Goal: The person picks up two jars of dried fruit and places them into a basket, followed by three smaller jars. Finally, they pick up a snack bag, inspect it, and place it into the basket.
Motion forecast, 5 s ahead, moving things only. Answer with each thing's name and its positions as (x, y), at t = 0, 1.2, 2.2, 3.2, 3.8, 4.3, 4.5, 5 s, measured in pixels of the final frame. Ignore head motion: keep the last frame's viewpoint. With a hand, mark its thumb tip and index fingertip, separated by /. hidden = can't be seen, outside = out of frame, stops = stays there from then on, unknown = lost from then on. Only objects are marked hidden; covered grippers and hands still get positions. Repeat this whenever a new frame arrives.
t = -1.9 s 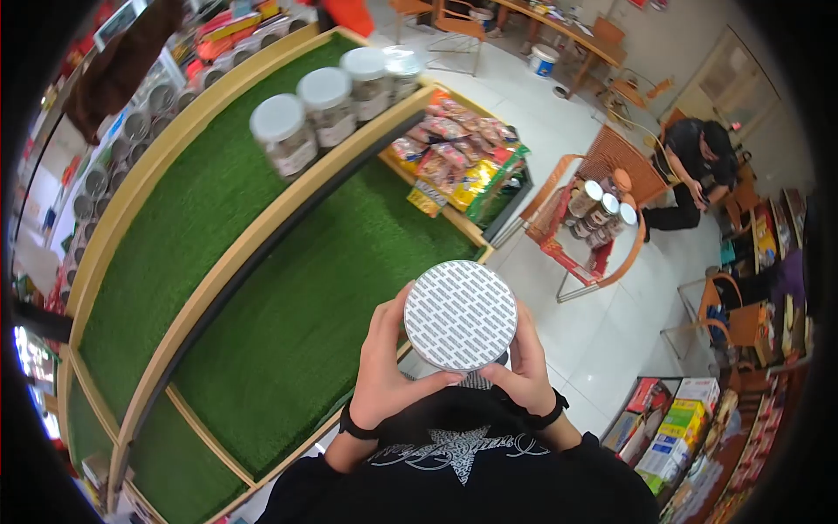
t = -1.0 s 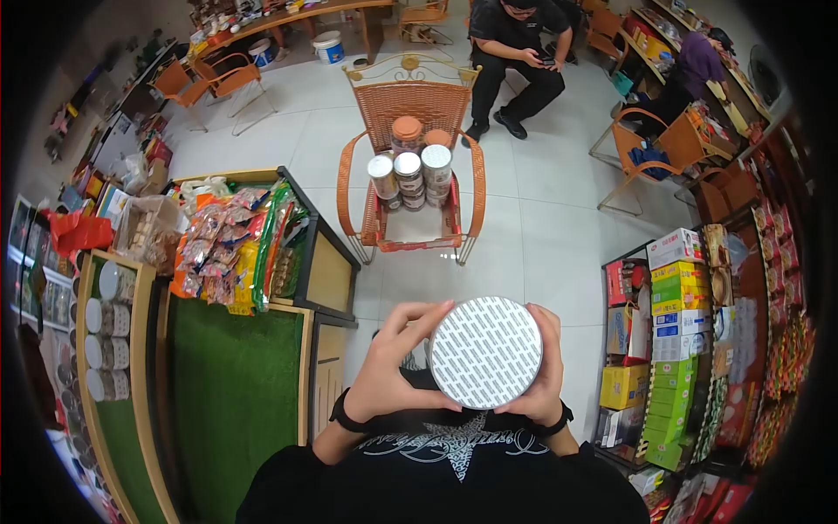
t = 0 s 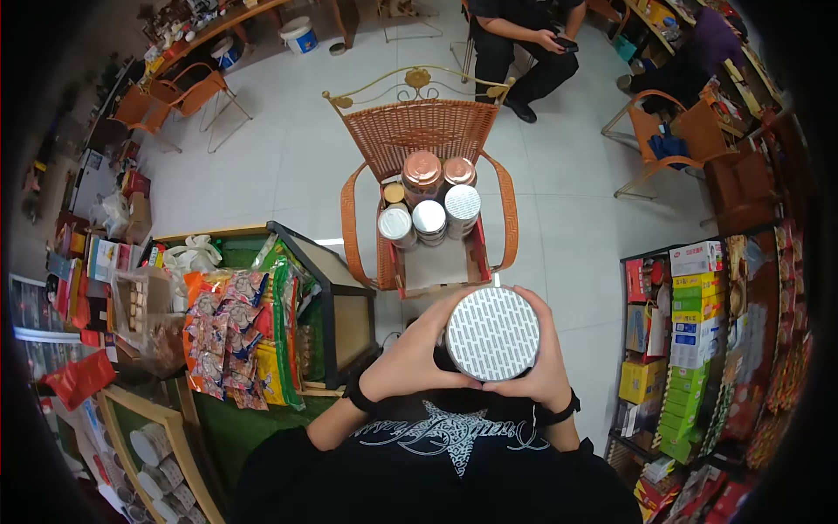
large jar with patterned lid: (491, 335) (466, 194) stops
left hand: (478, 384)/(475, 290) (455, 208)/(442, 182) (325, 352)/(307, 323) (382, 451)/(351, 444) outside outside outside outside
right hand: (485, 388)/(518, 291) (467, 211)/(480, 171) (410, 261)/(408, 252) (360, 371)/(354, 371) (313, 497)/(308, 495) outside outside outside/(166, 513)

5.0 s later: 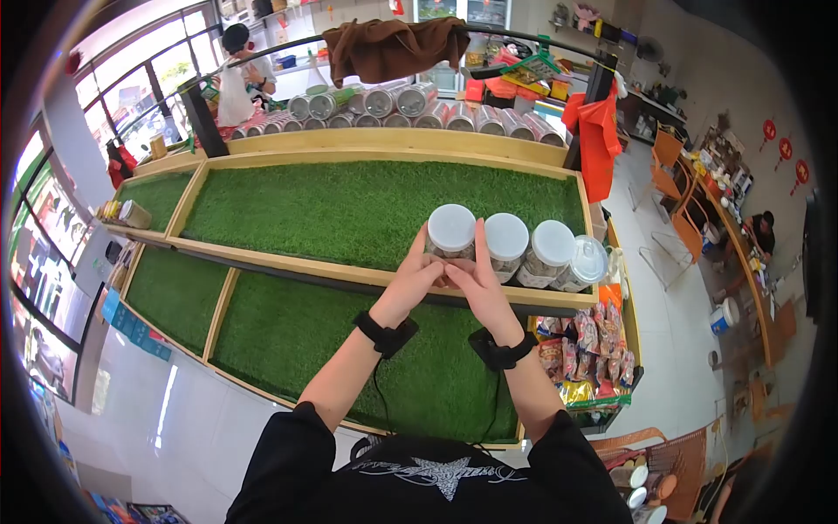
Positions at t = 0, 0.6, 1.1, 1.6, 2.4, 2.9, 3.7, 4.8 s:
small clear jar with white lid: (450, 233) (442, 274) (424, 425) outside outside outside (627, 507) (599, 483)
left hand: (441, 264)/(424, 227) (407, 325)/(421, 270) (383, 436)/(420, 402) (463, 522)/(497, 510) outside outside (630, 502)/(627, 500) (631, 472)/(626, 471)
right hand: (451, 266)/(481, 224) (433, 312)/(472, 277) (415, 438)/(447, 423) outside outside outside (619, 516)/(620, 515) (605, 506)/(599, 504)

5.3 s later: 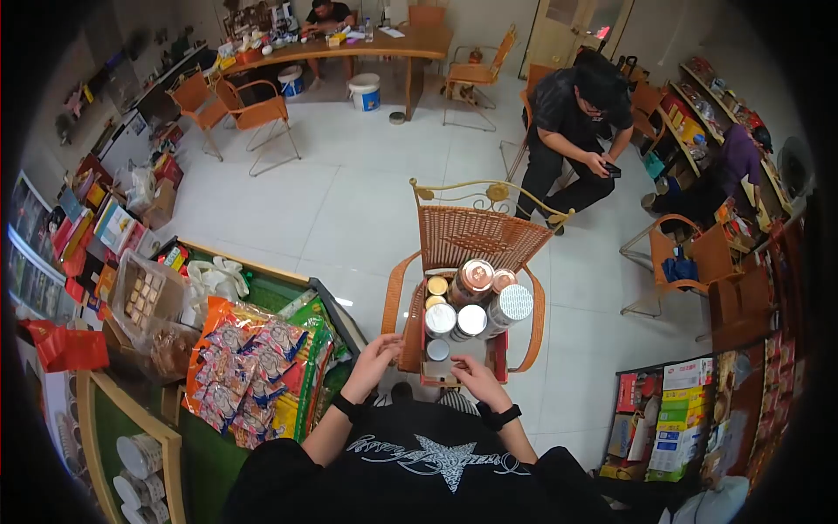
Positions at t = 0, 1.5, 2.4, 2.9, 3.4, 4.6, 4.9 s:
small clear jar with white lid: (147, 515) (147, 515) (147, 515) (142, 515) outside (366, 505) (479, 470)
left hand: (397, 349)/(401, 337) (370, 498)/(359, 489) outside outside/(140, 521) outside outside/(351, 506) (445, 494)/(457, 468)
right hand: (454, 369)/(454, 359) (439, 449)/(425, 441) outside/(163, 518) outside/(128, 500) outside outside/(381, 483) (498, 491)/(495, 444)

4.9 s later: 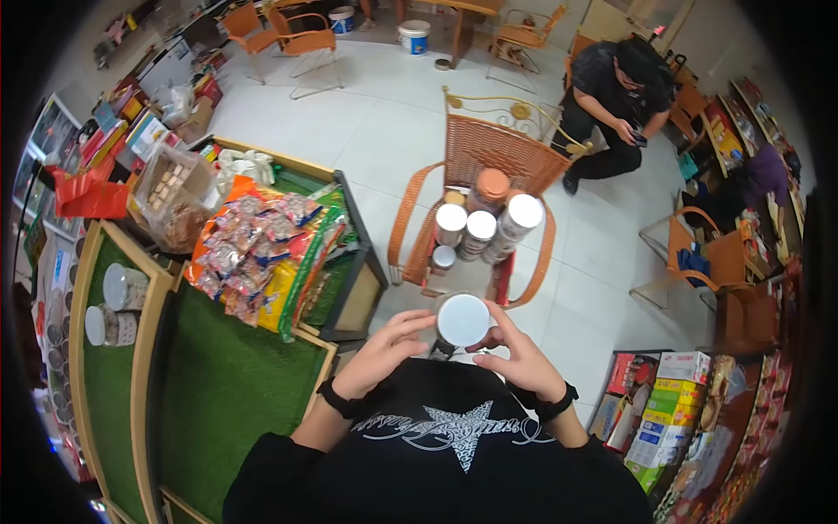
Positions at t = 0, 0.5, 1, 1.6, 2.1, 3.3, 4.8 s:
small clear jar with white lid: (461, 324) (537, 308) (505, 264) (470, 279) (466, 266) stops
left hand: (419, 348)/(438, 321) (505, 320)/(521, 302) (488, 272)/(493, 263) (468, 265)/(463, 265) (454, 258)/(455, 264) (370, 363)/(356, 350) (191, 442)/(185, 427)
right hand: (478, 361)/(483, 301) (544, 342)/(555, 295) (514, 283)/(520, 264) (471, 274)/(466, 280) (480, 280)/(481, 279) (446, 291)/(434, 290) (157, 337)/(139, 311)

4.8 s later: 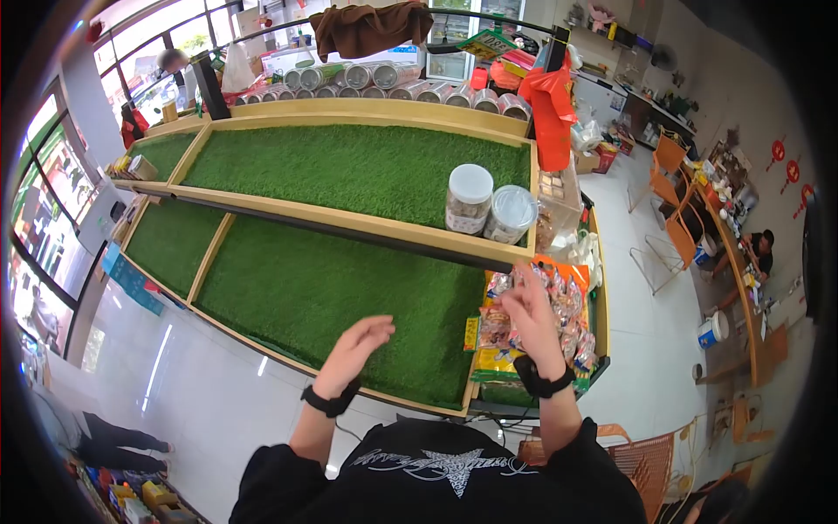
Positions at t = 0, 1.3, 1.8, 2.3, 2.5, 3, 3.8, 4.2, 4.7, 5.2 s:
small clear jar with white lid: (467, 199) (452, 282) (538, 437) outside outside outside (545, 509) stops
left hand: (380, 335)/(390, 319) (425, 310)/(443, 255) (503, 454)/(544, 414) outside outside outside (552, 516)/(550, 515) (543, 518)/(546, 508) (537, 504)/(538, 501) (523, 452)/(524, 444)
right hand: (506, 300)/(519, 264) (443, 321)/(481, 288) (506, 462)/(555, 452) outside outside outside (542, 517)/(537, 514) (537, 517)/(538, 513) outside outside/(514, 520)

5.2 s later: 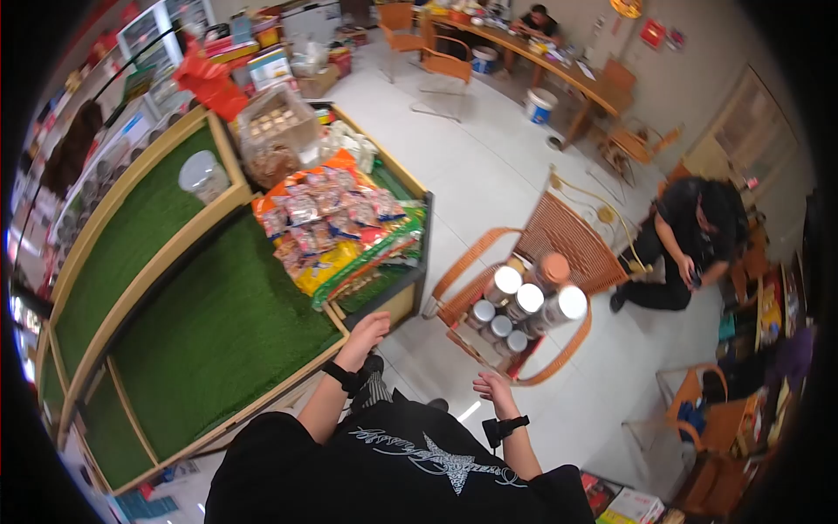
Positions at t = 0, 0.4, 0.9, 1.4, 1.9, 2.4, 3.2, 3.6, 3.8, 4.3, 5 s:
clear jar with pull-tab lid: (204, 177) (204, 177) (204, 177) (204, 176) (202, 183) (227, 222) (397, 310) (473, 328) (486, 335) (478, 337) (479, 332)
left hand: (386, 321)/(388, 315) (252, 283)/(262, 273) (171, 210)/(176, 195) (193, 183)/(189, 172) (194, 198)/(186, 181) (218, 247)/(207, 215) (381, 322)/(383, 287) (466, 334)/(468, 309) (481, 341)/(479, 320) (476, 333)/(470, 329) (484, 337)/(473, 323)
right hand: (487, 375)/(480, 374) (359, 280)/(355, 276) (215, 177)/(220, 162) (210, 173)/(216, 158) (207, 187)/(214, 166) (236, 238)/(246, 205) (391, 326)/(418, 309) (471, 340)/(488, 333) (488, 342)/(498, 340) (483, 338)/(486, 337) (486, 337)/(493, 335)

